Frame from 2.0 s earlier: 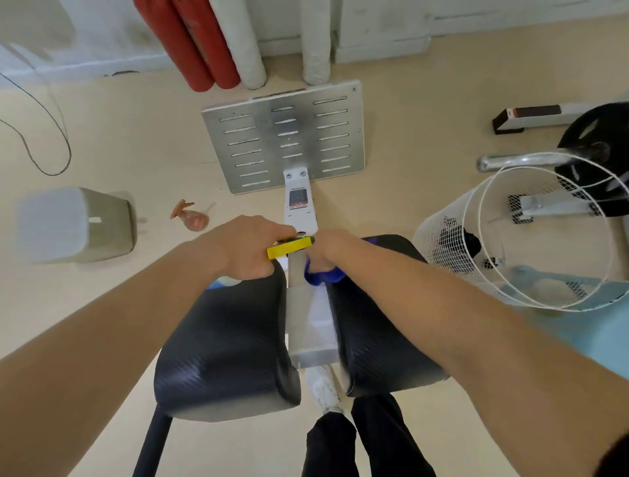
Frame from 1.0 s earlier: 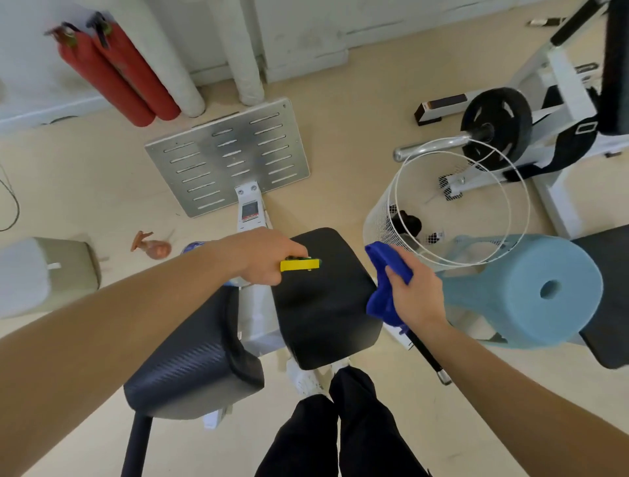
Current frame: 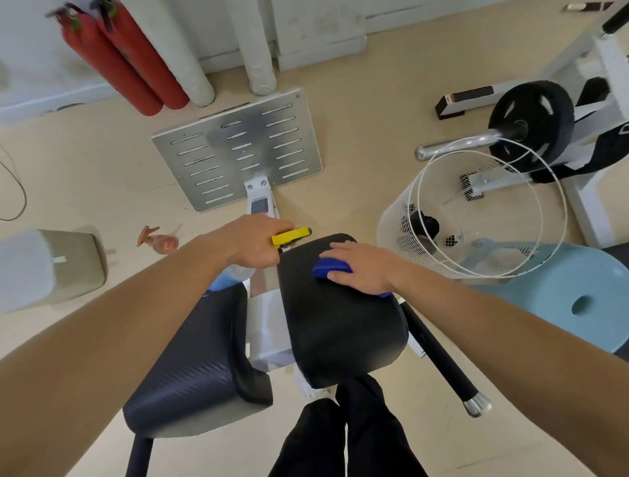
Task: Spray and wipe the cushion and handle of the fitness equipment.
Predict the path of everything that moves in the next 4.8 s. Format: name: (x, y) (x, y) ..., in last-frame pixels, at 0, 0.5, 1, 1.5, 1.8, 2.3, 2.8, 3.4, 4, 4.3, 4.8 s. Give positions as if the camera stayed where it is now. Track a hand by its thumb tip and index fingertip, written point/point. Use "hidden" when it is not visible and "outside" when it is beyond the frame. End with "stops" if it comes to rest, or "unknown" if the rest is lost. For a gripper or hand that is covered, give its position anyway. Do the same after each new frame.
spray bottle with yellow trigger head: (281, 239) (257, 249) (214, 268) (223, 336) (224, 372) (235, 347) (234, 304) (203, 287) (211, 286) (218, 296) (249, 296)
blue cleaning cloth: (332, 268) (303, 279) (268, 296) (306, 293) (331, 300) (328, 295) (299, 304) (276, 340) (271, 314) (292, 370) (321, 333)
left hand: (279, 258)/(289, 244) (256, 266)/(266, 253) (221, 279)/(231, 263) (211, 343)/(239, 332) (218, 375)/(249, 354) (224, 347)/(247, 327) (222, 312)/(241, 287) (192, 296)/(207, 273) (202, 294)/(217, 269) (211, 303)/(226, 279) (248, 305)/(265, 280)
right hand: (330, 269)/(322, 253) (305, 279)/(293, 270) (265, 291)/(270, 284) (276, 271)/(288, 286) (307, 267)/(310, 285) (306, 264)/(308, 278) (283, 286)/(280, 294) (273, 346)/(272, 331) (260, 319)/(274, 303) (304, 376)/(300, 367) (324, 340)/(315, 322)

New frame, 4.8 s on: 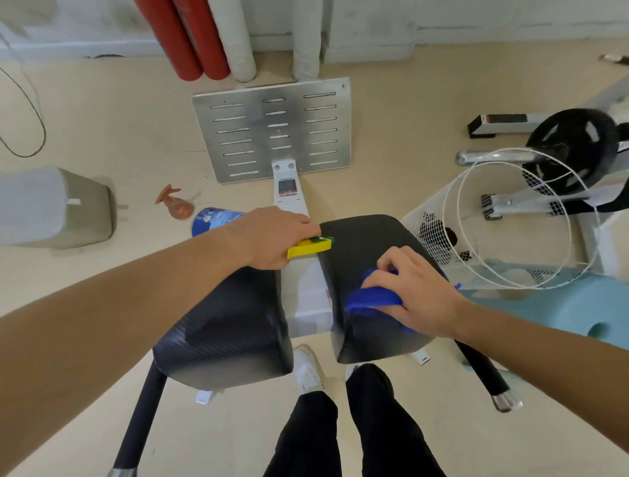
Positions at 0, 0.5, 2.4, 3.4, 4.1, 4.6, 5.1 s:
spray bottle with yellow trigger head: (300, 250) (293, 223) hidden (415, 205) (416, 160) (426, 167) (365, 189)
blue cleaning cloth: (371, 297) (348, 220) (478, 262) (465, 253) (436, 248) (402, 220) (435, 223)
left hand: (298, 258)/(318, 237) (294, 229)/(311, 211) unknown
right hand: (374, 304)/(366, 285) (333, 211)/(342, 213) (490, 246)/(482, 246) (475, 237)/(466, 237) (435, 252)/(423, 260) (408, 220)/(401, 221) (438, 222)/(431, 220)

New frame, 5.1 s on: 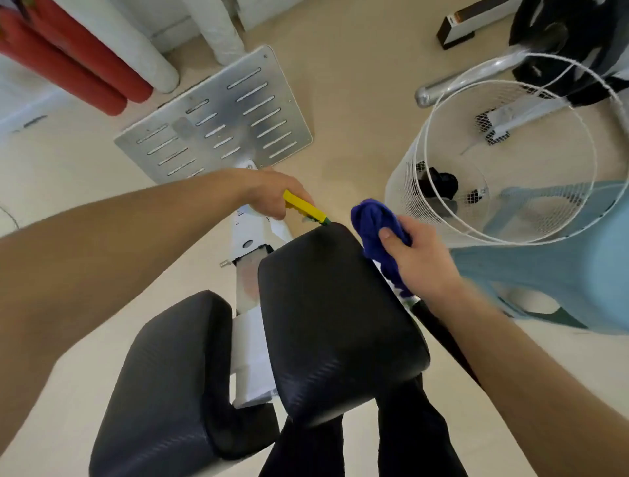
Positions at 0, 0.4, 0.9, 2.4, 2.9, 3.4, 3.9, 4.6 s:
spray bottle with yellow trigger head: (296, 203) (275, 203) (260, 205) (241, 197) (172, 247) (140, 284) (152, 289) (138, 296)
blue cleaning cloth: (377, 234) (371, 207) (363, 197) (307, 223) (224, 248) (214, 243) (210, 248) (190, 258)
left hand: (277, 212)/(309, 211) (257, 212)/(291, 208) (246, 217)/(270, 217) (230, 211)/(261, 202) (158, 262)/(197, 246) (131, 300)/(164, 285) (139, 306)/(177, 292) (125, 302)/(155, 296)
right hand: (381, 230)/(371, 233) (367, 193)/(361, 202) (357, 183)/(353, 194) (307, 221)/(310, 229) (220, 240)/(228, 252) (207, 230)/(210, 243) (201, 237)/(206, 245) (180, 249)/(190, 258)

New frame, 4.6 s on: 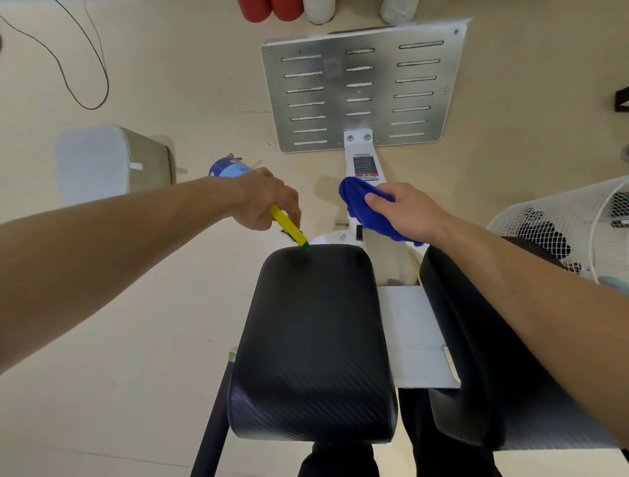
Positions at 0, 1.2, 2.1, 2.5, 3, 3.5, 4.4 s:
spray bottle with yellow trigger head: (282, 218) (255, 204) (195, 241) (167, 289) (136, 361) (95, 471) outside
blue cleaning cloth: (367, 207) (328, 259) (234, 406) (258, 259) (238, 293) (197, 363) outside
left hand: (269, 218)/(296, 227) (243, 212)/(279, 202) (184, 256)/(229, 240) (158, 308)/(204, 285) (129, 381)/(175, 348) outside/(128, 418) outside/(166, 473)
right hand: (365, 193)/(362, 206) (353, 275)/(330, 248) (264, 388)/(216, 375) (278, 253)/(265, 246) (249, 275)/(247, 279) (213, 363)/(214, 342) outside

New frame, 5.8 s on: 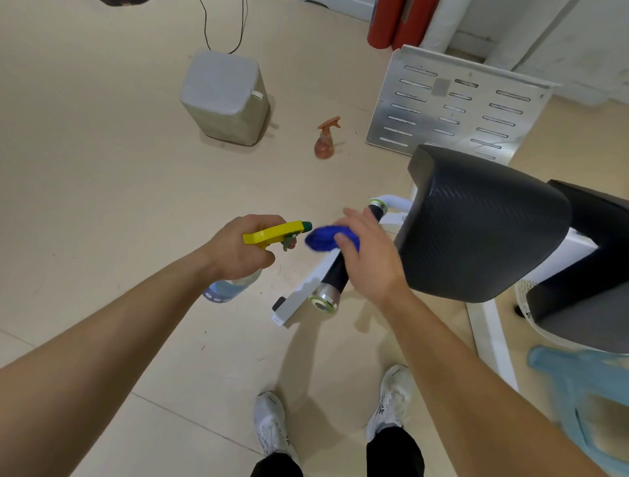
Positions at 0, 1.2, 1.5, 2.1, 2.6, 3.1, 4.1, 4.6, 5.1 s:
spray bottle with yellow trigger head: (260, 238) (284, 236) (281, 235) (281, 246) (272, 231) (269, 236) outside outside outside
blue cleaning cloth: (330, 238) (347, 309) (333, 258) (345, 254) (332, 242) (360, 216) outside outside outside
left hand: (264, 258)/(294, 246) (288, 255)/(316, 242) (285, 255)/(312, 241) (283, 265)/(311, 252) (275, 251)/(302, 238) (271, 257)/(301, 244) outside outside outside
right hand: (342, 233)/(334, 226) (360, 283)/(342, 276) (351, 239)/(330, 233) (354, 251)/(336, 238) (335, 256)/(318, 249) (360, 249)/(350, 225) outside outside outside

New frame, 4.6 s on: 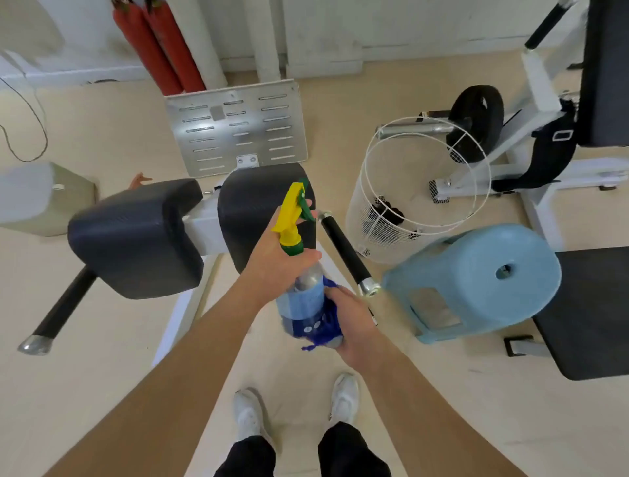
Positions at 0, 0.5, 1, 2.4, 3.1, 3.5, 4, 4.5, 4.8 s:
spray bottle with yellow trigger head: (299, 273) (307, 314) (310, 320) (296, 310) (304, 307) (309, 307) (303, 308) (294, 313) (289, 328)
blue cleaning cloth: (326, 320) (389, 228) (371, 225) (346, 253) (348, 257) (343, 252) (326, 230) (336, 243) (349, 280)
left hand: (321, 251)/(309, 213) (323, 304)/(324, 282) (326, 316)/(327, 301) (310, 299)/(308, 276) (317, 298)/(318, 273) (320, 300)/(321, 274) (315, 300)/(313, 276) (309, 303)/(306, 275) (307, 319)/(308, 283)
right hand: (319, 296)/(315, 288) (390, 230)/(382, 219) (372, 226)/(368, 215) (366, 248)/(348, 247) (361, 238)/(336, 248) (348, 248)/(336, 250) (325, 244)/(323, 242) (341, 259)/(337, 258) (347, 306)/(350, 296)

